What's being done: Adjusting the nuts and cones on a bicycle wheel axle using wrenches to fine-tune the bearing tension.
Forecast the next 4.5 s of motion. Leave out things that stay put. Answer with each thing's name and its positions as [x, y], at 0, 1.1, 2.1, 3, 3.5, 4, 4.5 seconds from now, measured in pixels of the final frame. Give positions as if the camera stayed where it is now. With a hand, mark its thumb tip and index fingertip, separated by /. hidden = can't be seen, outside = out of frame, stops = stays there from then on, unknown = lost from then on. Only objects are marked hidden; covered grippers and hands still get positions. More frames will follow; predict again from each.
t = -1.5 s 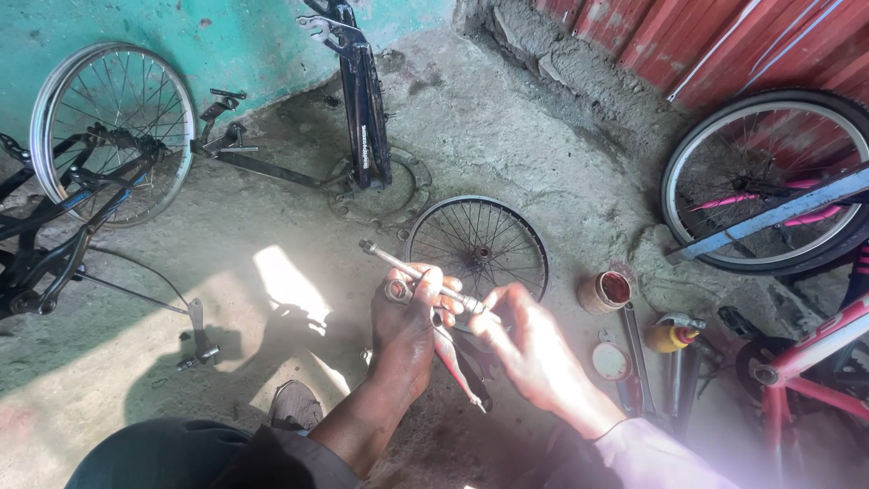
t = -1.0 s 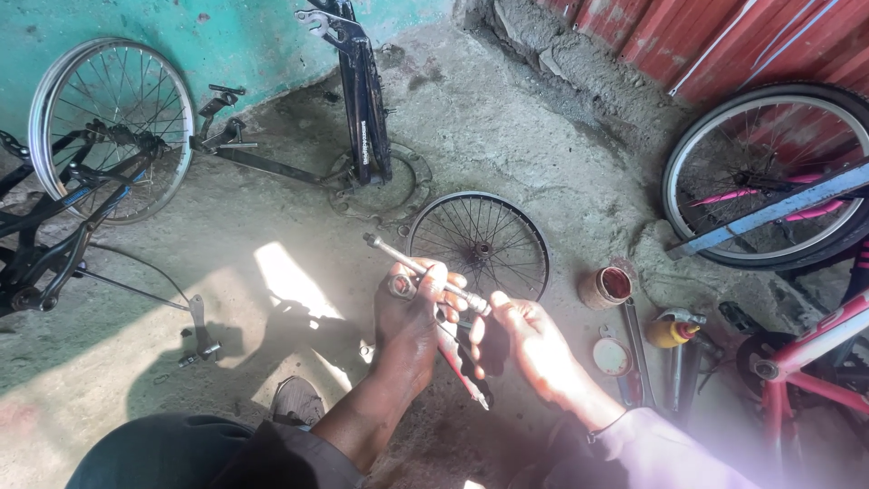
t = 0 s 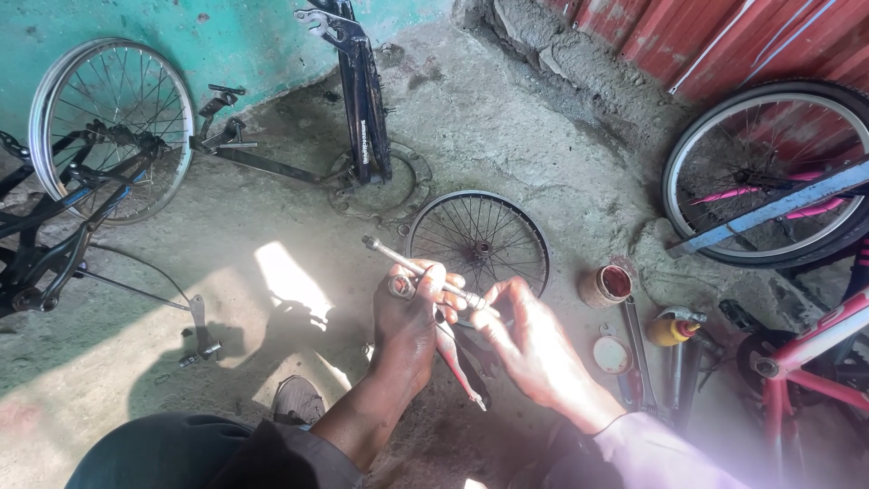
steel wheel axle with cones and nuts: [426, 276] [430, 272] [441, 264] [443, 280] stops
flat red-handled cone wrench: [454, 359] [458, 363] [455, 380] [446, 368] [457, 368] stops
silver combination wrench: [406, 296] [409, 294] [443, 312] [435, 297] [434, 296] [430, 295] hidden
left hand: [439, 278]/[435, 267] [442, 275]/[438, 267] [470, 306]/[484, 296] [462, 272]/[462, 285] [459, 271]/[463, 283] [455, 269]/[464, 284] [453, 268]/[457, 278]
right hand: [485, 310]/[486, 317] [483, 321]/[493, 328] [496, 304]/[494, 324] [491, 315]/[501, 298] [490, 318]/[495, 303] [485, 324]/[498, 287] [497, 315]/[502, 303]

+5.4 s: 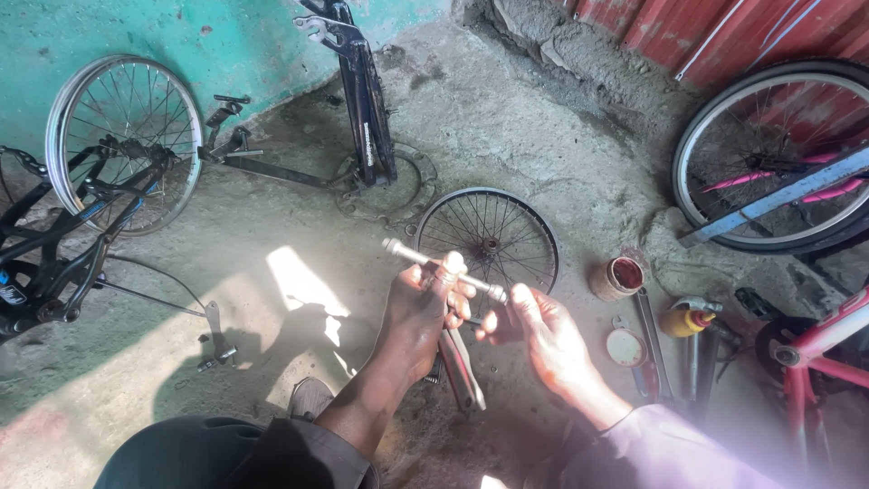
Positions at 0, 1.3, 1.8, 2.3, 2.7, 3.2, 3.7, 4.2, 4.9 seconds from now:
steel wheel axle with cones and nuts: [447, 270] hidden hidden [385, 359] [460, 196] [454, 213] [451, 228] [391, 209] [421, 212]
flat red-handled cone wrench: [458, 363] [469, 372] [520, 275] [545, 249] [551, 262] [531, 271] [523, 282] [463, 336] [423, 328]
silver combination wrench: hidden [468, 353] [524, 257] [547, 221] [553, 236] [531, 247] [521, 257] [466, 305] [541, 266]
red-handled pliers: hidden [385, 374] [425, 290] [441, 272] [450, 270] [451, 267] [445, 272] [390, 262] [407, 261]
left hand: [450, 257]/[459, 273] [410, 389]/[397, 383] [427, 302]/[426, 311] [430, 306]/[427, 298] [442, 317]/[460, 298] [448, 308]/[448, 309] [441, 298]/[442, 310] [414, 257]/[429, 291] [431, 289]/[435, 270]
right hand: [517, 288]/[512, 322] [493, 356]/[486, 372] [544, 246]/[532, 280] [575, 210]/[551, 249] [561, 224]/[540, 259] [545, 234]/[524, 261] [535, 246]/[515, 283] [473, 299]/[463, 312] [552, 251]/[510, 246]

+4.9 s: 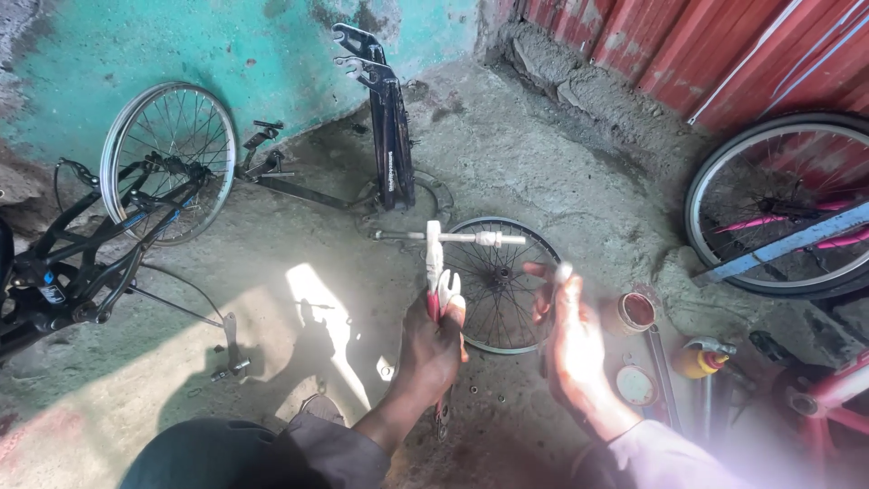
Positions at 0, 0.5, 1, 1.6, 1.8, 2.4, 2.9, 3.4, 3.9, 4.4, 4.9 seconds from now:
steel wheel axle with cones and nuts: [449, 238] [486, 251] [503, 263] [506, 269] [507, 269] [500, 263] [494, 262] [484, 256] [486, 260] stops
flat red-handled cone wrench: [447, 346] [455, 371] [456, 387] [448, 391] [449, 391] [453, 379] [452, 380] [442, 366] hidden hidden hidden
silver combination wrench: [561, 292] [563, 278] [596, 271] [598, 272] [598, 275] [548, 311] [550, 306] [568, 292] [571, 295] stops
red-handled pliers: [434, 283] [460, 293] [474, 302] [472, 306] [473, 306] [471, 299] [467, 298] [457, 292] [461, 295] stops
left hand: [456, 309]/[459, 292] [477, 333]/[489, 341] [486, 346]/[493, 354] [483, 351]/[492, 359] [483, 350]/[492, 360] [477, 340]/[484, 352] [475, 337]/[485, 350] [462, 332]/[468, 336] stops
right hand: [572, 279]/[531, 273] [548, 277]/[534, 267] [536, 292]/[559, 285] [541, 298]/[564, 290] [541, 296]/[563, 290] [539, 289]/[534, 267] [540, 287]/[535, 285] [541, 302]/[542, 262] [542, 310]/[542, 281] [555, 312]/[545, 276] [535, 311]/[545, 271]

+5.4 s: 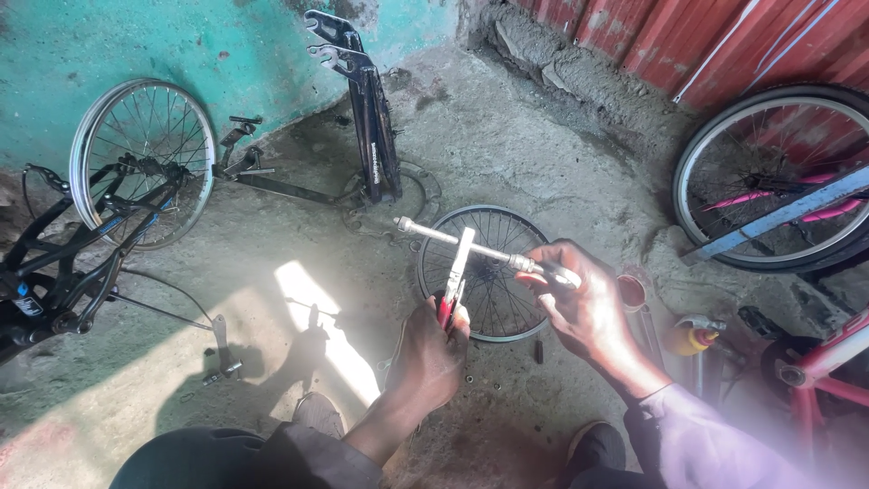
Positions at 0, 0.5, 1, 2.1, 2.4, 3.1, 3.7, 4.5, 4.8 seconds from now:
steel wheel axle with cones and nuts: [472, 247] [480, 247] [477, 251] [473, 251] [468, 249] [472, 255] [490, 259] [483, 251] [483, 248]
flat red-handled cone wrench: hidden hidden hidden [439, 362] [437, 364] [440, 374] [440, 383] hidden hidden
silver combination wrench: [561, 277] [567, 280] [554, 283] [559, 275] [564, 274] [539, 273] [557, 260] [526, 334] [535, 360]
left hand: [457, 322]/[459, 327] [462, 322]/[463, 329] [461, 325]/[459, 333] [460, 327]/[465, 334] [456, 326]/[464, 335] [468, 331]/[476, 344] [474, 338]/[483, 349] [464, 325]/[458, 320] [462, 320]/[453, 307]
right hand: [538, 296]/[530, 263] [532, 295]/[530, 252] [530, 291]/[522, 266] [513, 286]/[518, 256] [514, 287]/[520, 256] [527, 279]/[523, 274] [519, 285]/[531, 278] [544, 259]/[519, 291] [573, 258]/[542, 288]

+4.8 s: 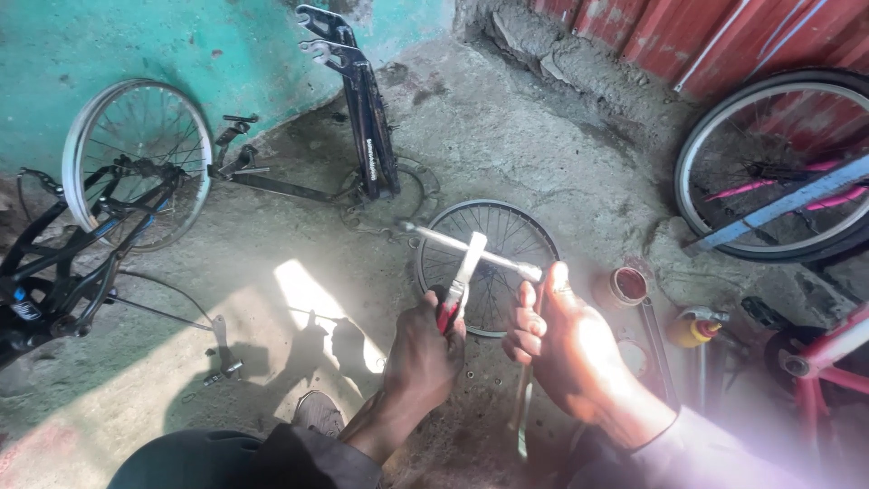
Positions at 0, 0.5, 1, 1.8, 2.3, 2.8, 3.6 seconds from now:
steel wheel axle with cones and nuts: [475, 251] [474, 252] [468, 245] [416, 239] [411, 249] [421, 235] [467, 242]
flat red-handled cone wrench: hidden [446, 358] [441, 367] [441, 331] [457, 339] [524, 301] [569, 289]
silver combination wrench: [528, 364] [569, 285] [585, 272] [469, 366] [481, 359] [549, 294] [580, 274]
red-handled pliers: [458, 287] [457, 289] [444, 286] [413, 283] [415, 292] [415, 280] [441, 281]
left hand: [456, 324]/[446, 312] [460, 328]/[459, 328] [465, 324]/[474, 336] [407, 289]/[448, 312] [412, 303]/[442, 319] [410, 283]/[436, 300] [441, 286]/[458, 325]
right hand: [565, 261]/[534, 292] [538, 296]/[532, 262] [567, 256]/[537, 270] [449, 383]/[457, 352] [449, 355]/[454, 349] [519, 281]/[513, 291] [544, 260]/[534, 268]

